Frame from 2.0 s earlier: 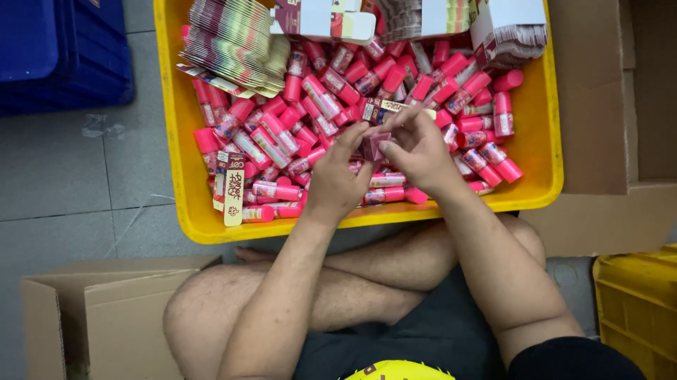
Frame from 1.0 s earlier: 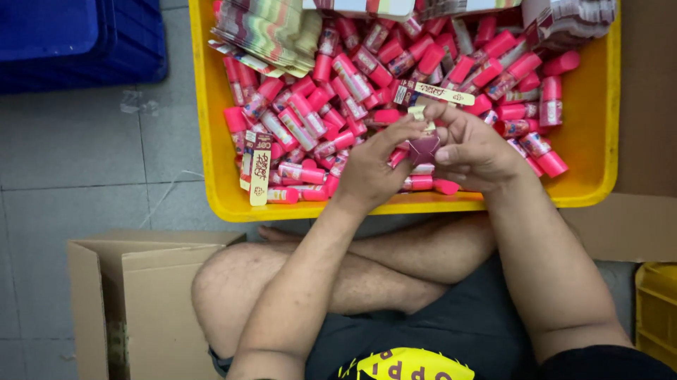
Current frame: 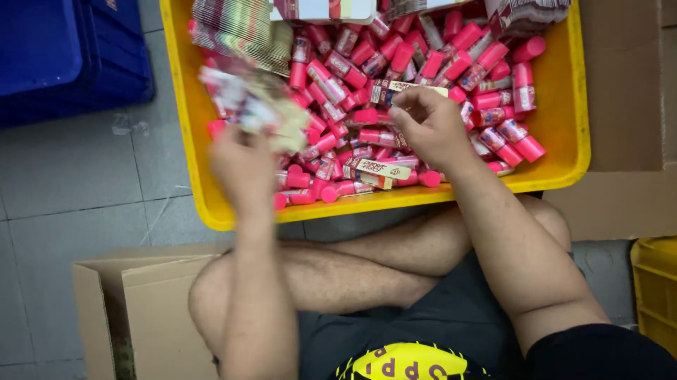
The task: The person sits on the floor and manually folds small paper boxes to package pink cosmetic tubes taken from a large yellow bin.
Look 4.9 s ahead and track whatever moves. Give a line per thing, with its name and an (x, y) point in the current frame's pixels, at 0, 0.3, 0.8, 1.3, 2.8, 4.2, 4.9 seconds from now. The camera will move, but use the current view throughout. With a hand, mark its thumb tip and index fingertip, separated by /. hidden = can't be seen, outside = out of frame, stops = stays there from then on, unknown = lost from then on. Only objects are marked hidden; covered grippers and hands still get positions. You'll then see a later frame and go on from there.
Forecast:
maroon and cream paper box: (264, 111) (279, 97) (380, 136) (379, 126) (388, 124) (387, 131) (344, 112)
left hand: (260, 131)/(256, 132) (285, 113)/(277, 117) (377, 145)/(380, 130) (398, 154)/(378, 116) (388, 143)/(387, 133) (382, 143)/(386, 128) (348, 125)/(330, 104)
right hand: (393, 114)/(396, 102) (387, 125)/(390, 110) (396, 132)/(380, 130) (386, 135)/(387, 101) (403, 123)/(397, 108) (396, 146)/(396, 108) (406, 132)/(389, 100)

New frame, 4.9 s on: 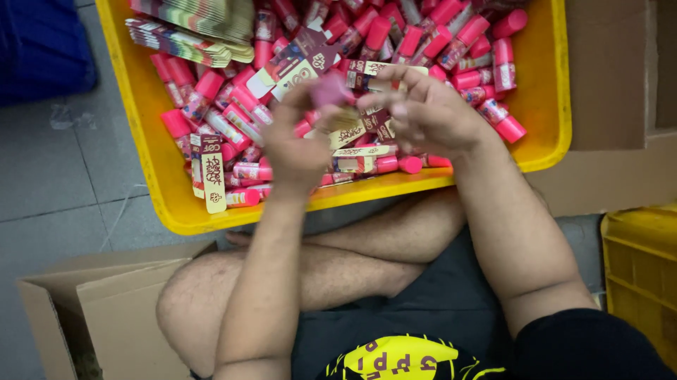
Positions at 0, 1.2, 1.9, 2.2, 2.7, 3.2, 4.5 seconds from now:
maroon and cream paper box: (333, 93) hidden (466, 126) stops
maroon and cream paper box: (351, 129) (345, 111) (422, 51) (370, 109) (371, 106) (382, 103) (378, 114)
left hand: (336, 107)/(317, 83) (302, 106)/(305, 94) (352, 121)/(340, 81) (384, 134)/(355, 80) (382, 131)/(363, 94) (376, 135)/(378, 107) (363, 131)/(363, 108)
right hand: (400, 114)/(380, 79) (369, 119)/(364, 114) (447, 63)/(445, 43) (376, 123)/(364, 107) (379, 127)/(382, 81) (400, 125)/(396, 114) (388, 119)/(398, 93)

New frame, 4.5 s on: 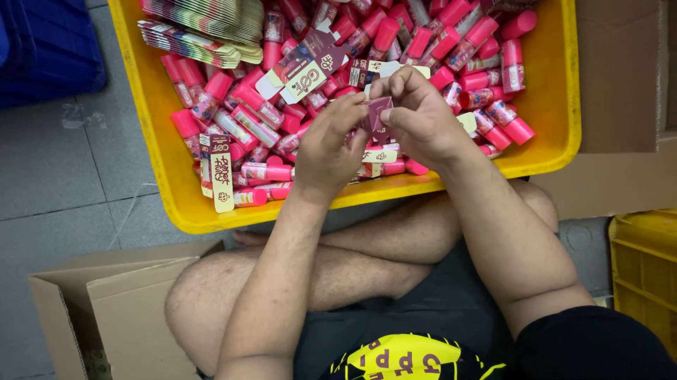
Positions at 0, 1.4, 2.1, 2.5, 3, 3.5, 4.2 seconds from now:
maroon and cream paper box: (379, 114) (298, 143) stops
maroon and cream paper box: hidden hidden (381, 135) (350, 139) (357, 109) (357, 112) (372, 126)
left hand: (364, 131)/(363, 108) (292, 141)/(271, 110) (384, 146)/(395, 118) (312, 93)/(363, 126) (374, 142)/(349, 78) (358, 121)/(365, 109) (396, 153)/(370, 83)
right hand: (388, 119)/(399, 93) (381, 93)/(376, 67) (413, 105)/(406, 100) (369, 153)/(353, 101) (359, 162)/(354, 108) (368, 127)/(371, 115) (393, 150)/(377, 128)

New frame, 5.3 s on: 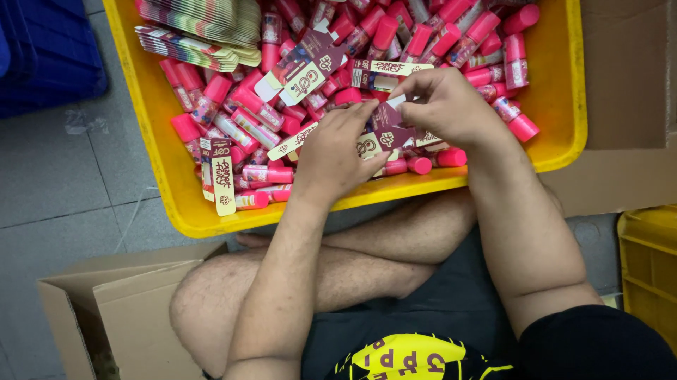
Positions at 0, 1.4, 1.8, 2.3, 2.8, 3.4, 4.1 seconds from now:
maroon and cream paper box: (303, 69) (303, 69) (303, 69) (303, 69) (303, 69) (303, 69) (389, 87)
maroon and cream paper box: (381, 131) (377, 111) (370, 106) (379, 113) (388, 120) (393, 89) (399, 127)
left hand: (384, 153)/(374, 100) (377, 131)/(379, 116) (371, 125)/(369, 114) (368, 132)/(367, 98) (377, 140)/(376, 114) (318, 98)/(285, 57) (368, 120)/(354, 69)
right hand: (405, 111)/(392, 102) (392, 117)/(393, 97) (382, 117)/(384, 110) (396, 125)/(395, 93) (410, 136)/(394, 92) (399, 92)/(406, 72) (409, 60)/(394, 58)

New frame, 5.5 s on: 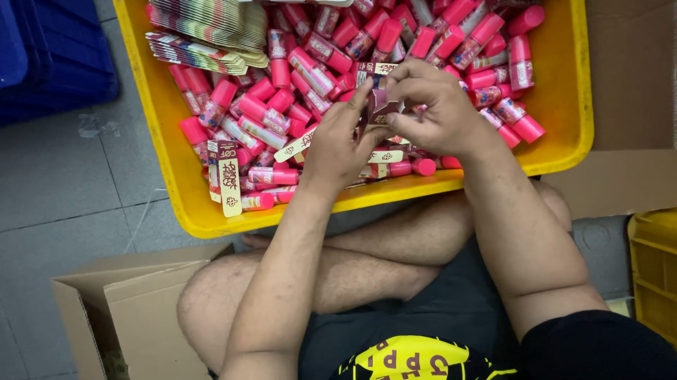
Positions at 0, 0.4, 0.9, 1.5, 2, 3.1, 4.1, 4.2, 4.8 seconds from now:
small bunch of flat paper boxes: hidden hidden hidden hidden hidden hidden hidden (192, 62) (321, 128)
left hand: (387, 132)/(369, 83) (383, 130)/(378, 105) (372, 131)/(373, 114) (371, 127)/(371, 97) (381, 133)/(373, 103) (375, 134)/(371, 108) (226, 83)/(219, 80) (185, 65)/(182, 74) (292, 137)/(293, 122)
right hand: (392, 118)/(387, 107) (407, 114)/(389, 98) (387, 117)/(390, 109) (383, 110)/(392, 107) (400, 129)/(385, 87) (401, 127)/(389, 86) (389, 101)/(389, 93) (386, 99)/(388, 90) (369, 113)/(364, 91)

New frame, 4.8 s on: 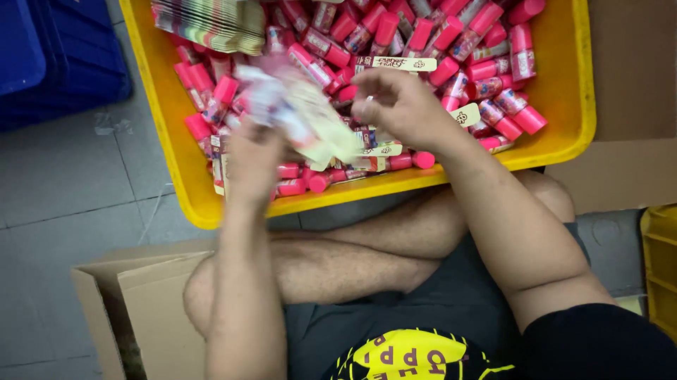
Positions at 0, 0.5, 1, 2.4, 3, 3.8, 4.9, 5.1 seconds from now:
maroon and cream paper box: (301, 106) (374, 85) (375, 72) (366, 111) (354, 109) (372, 121) hidden hidden
small bunch of flat paper boxes: (307, 125) (348, 126) (335, 147) (335, 147) (335, 147) (335, 147) (349, 131) (345, 133)
left hand: (282, 133)/(283, 119) (339, 132)/(329, 106) (333, 126)/(310, 105) (365, 136)/(359, 114) (361, 130)/(352, 110) (364, 140)/(362, 110) (285, 132)/(254, 84) (302, 124)/(282, 75)
right hand: (357, 107)/(354, 84) (395, 86)/(385, 75) (393, 76)/(383, 61) (395, 119)/(370, 107) (371, 120)/(373, 109) (385, 136)/(372, 97) (363, 147)/(373, 99) (376, 138)/(376, 83)

